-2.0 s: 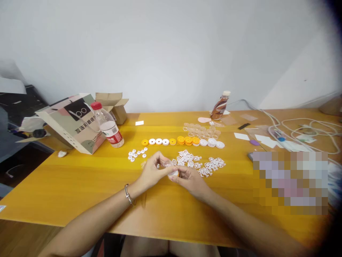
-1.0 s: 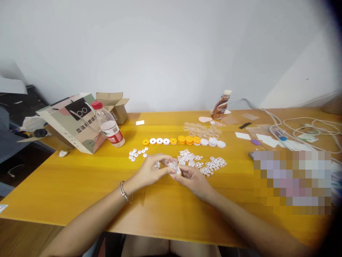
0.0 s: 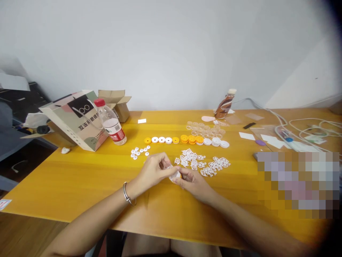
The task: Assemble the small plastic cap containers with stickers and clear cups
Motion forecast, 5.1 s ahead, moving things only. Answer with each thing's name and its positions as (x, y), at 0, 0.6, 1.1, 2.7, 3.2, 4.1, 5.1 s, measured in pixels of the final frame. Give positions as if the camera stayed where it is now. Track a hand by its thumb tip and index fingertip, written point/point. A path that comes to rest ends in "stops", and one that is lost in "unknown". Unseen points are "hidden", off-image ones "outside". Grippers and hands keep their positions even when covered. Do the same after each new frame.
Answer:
clear cup assembly with orange and white base: (175, 175) (177, 167) (177, 170) (246, 131) (247, 131) stops
small white gear wheel: hidden hidden hidden hidden (135, 150) (175, 190) (176, 187)
left hand: (177, 168)/(170, 168) (175, 170)/(181, 156) (171, 168)/(177, 163) (158, 148)/(164, 145) (135, 154)/(136, 154) (174, 188)/(175, 188) (150, 139)/(147, 138)
right hand: (173, 179)/(171, 178) (177, 174)/(174, 173) (175, 175)/(171, 169) (243, 129)/(250, 129) (239, 121)/(258, 114) (183, 163)/(181, 163) (185, 162)/(182, 162)

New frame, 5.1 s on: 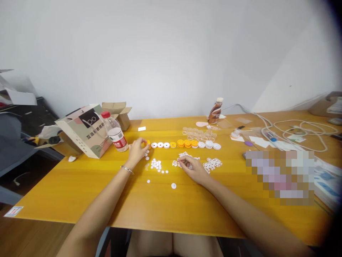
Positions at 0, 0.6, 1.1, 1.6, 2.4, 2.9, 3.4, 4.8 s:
orange disc with center hole: (146, 144) (173, 185) (173, 184) (173, 184) (173, 184) (175, 185) (174, 185) (171, 174)
left hand: (149, 145)/(147, 144) (174, 192)/(176, 185) (145, 161)/(145, 164) (145, 164)/(145, 167) (169, 180)/(169, 179) (173, 187)/(173, 186) (175, 186)/(174, 184) (162, 167)/(163, 167)
right hand: (181, 163)/(179, 163) (181, 162)/(179, 163) (178, 183)/(177, 178) (178, 189)/(176, 180) (175, 190)/(174, 183) (174, 191)/(176, 184) (174, 190)/(175, 185) (172, 178)/(171, 170)

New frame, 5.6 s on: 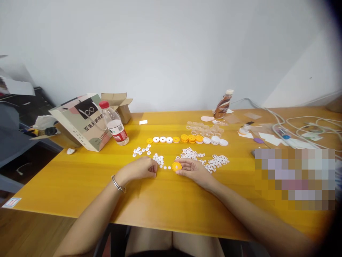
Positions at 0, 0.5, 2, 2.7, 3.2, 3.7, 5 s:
tiny white gear: hidden hidden (169, 167) (175, 167) (176, 166) (177, 166) (178, 166)
left hand: (152, 174)/(154, 175) (154, 173)/(155, 175) (167, 167)/(171, 168) (175, 166)/(175, 167) (175, 165)/(176, 166) (173, 163)/(175, 164) (161, 158)/(162, 158)

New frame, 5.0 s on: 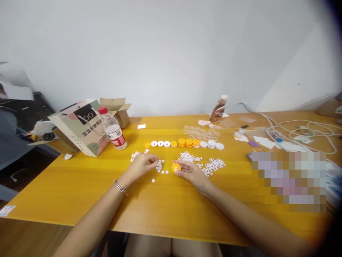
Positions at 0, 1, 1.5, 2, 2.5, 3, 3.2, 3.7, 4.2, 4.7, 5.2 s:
orange disc with center hole: (176, 168) (174, 173) (173, 173) (174, 170) (177, 167) (182, 160) (185, 161) (188, 159) (182, 161) (181, 166) (179, 168)
tiny white gear: (176, 170) (173, 176) (173, 176) (174, 173) (177, 170) (182, 163) (185, 164) (188, 161) (182, 164) hidden hidden
tiny white gear: (159, 161) (173, 170) (173, 170) (174, 167) (177, 164) (183, 157) (186, 158) (188, 156) (182, 158) hidden hidden
white round cap: hidden hidden hidden hidden (204, 143) (204, 143) (204, 143) (207, 143) (171, 153) (177, 165) (176, 167)
left hand: (159, 162)/(160, 163) (172, 170)/(172, 171) (172, 169)/(169, 168) (158, 183)/(155, 177) (160, 171)/(157, 171) (182, 143)/(182, 141) (202, 143)/(204, 139) (210, 143)/(209, 143) (171, 154)/(174, 148) (179, 170)/(179, 161) (179, 172)/(178, 165)
right hand: (176, 172)/(173, 162) (173, 177)/(172, 164) (173, 177)/(174, 167) (175, 175)/(175, 165) (177, 171)/(178, 162) (183, 165)/(185, 155) (185, 166)/(187, 156) (187, 164)/(189, 154) (181, 166)/(184, 157) (179, 170)/(181, 163) (178, 173)/(179, 164)

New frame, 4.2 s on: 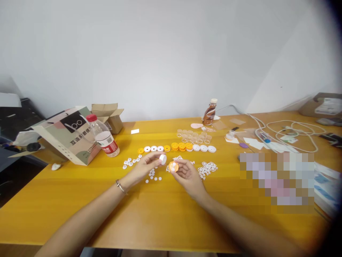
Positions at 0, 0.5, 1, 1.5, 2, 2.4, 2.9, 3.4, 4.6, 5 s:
orange disc with center hole: (173, 167) (172, 172) (170, 174) (170, 174) (166, 183) hidden hidden hidden hidden hidden
white round cap: (162, 159) (168, 171) (168, 173) (168, 173) (165, 181) (169, 192) stops
left hand: (162, 161)/(165, 154) (170, 177)/(171, 167) (170, 179)/(170, 171) (170, 181)/(171, 170) (167, 188)/(172, 178) (169, 197)/(175, 189) (167, 179)/(171, 166) (167, 173)/(170, 172) stops
right hand: (172, 172)/(175, 163) (171, 177)/(172, 168) (170, 180)/(170, 170) (169, 180)/(171, 171) (168, 188)/(170, 177) (188, 158)/(190, 157) (192, 161)/(191, 161) (190, 158)/(191, 161) (171, 172)/(168, 174) (170, 174)/(168, 174)

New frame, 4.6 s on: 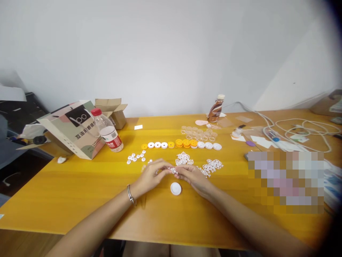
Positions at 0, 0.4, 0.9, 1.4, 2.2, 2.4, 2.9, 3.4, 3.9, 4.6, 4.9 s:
white cutout figure piece: (174, 171) (173, 171) (174, 171) (174, 172) (179, 162) (180, 160) (179, 161) (178, 161) (178, 162) (176, 165) (177, 164)
left hand: (170, 171)/(174, 169) (170, 170)/(175, 168) (171, 172)/(176, 168) (173, 176)/(177, 170) (176, 173)/(181, 168) (177, 173)/(180, 170) (176, 172)/(181, 166) (175, 169)/(176, 169) (171, 161)/(171, 162) (172, 167)/(173, 166) (172, 166)/(174, 163)
right hand: (176, 169)/(173, 170) (176, 171)/(173, 171) (175, 172)/(173, 172) (177, 172)/(176, 175) (186, 157)/(184, 155) (183, 159)/(183, 156) (182, 159)/(182, 157) (180, 162)/(180, 159) (179, 163)/(178, 158) (176, 169)/(173, 162) (177, 167)/(174, 161)

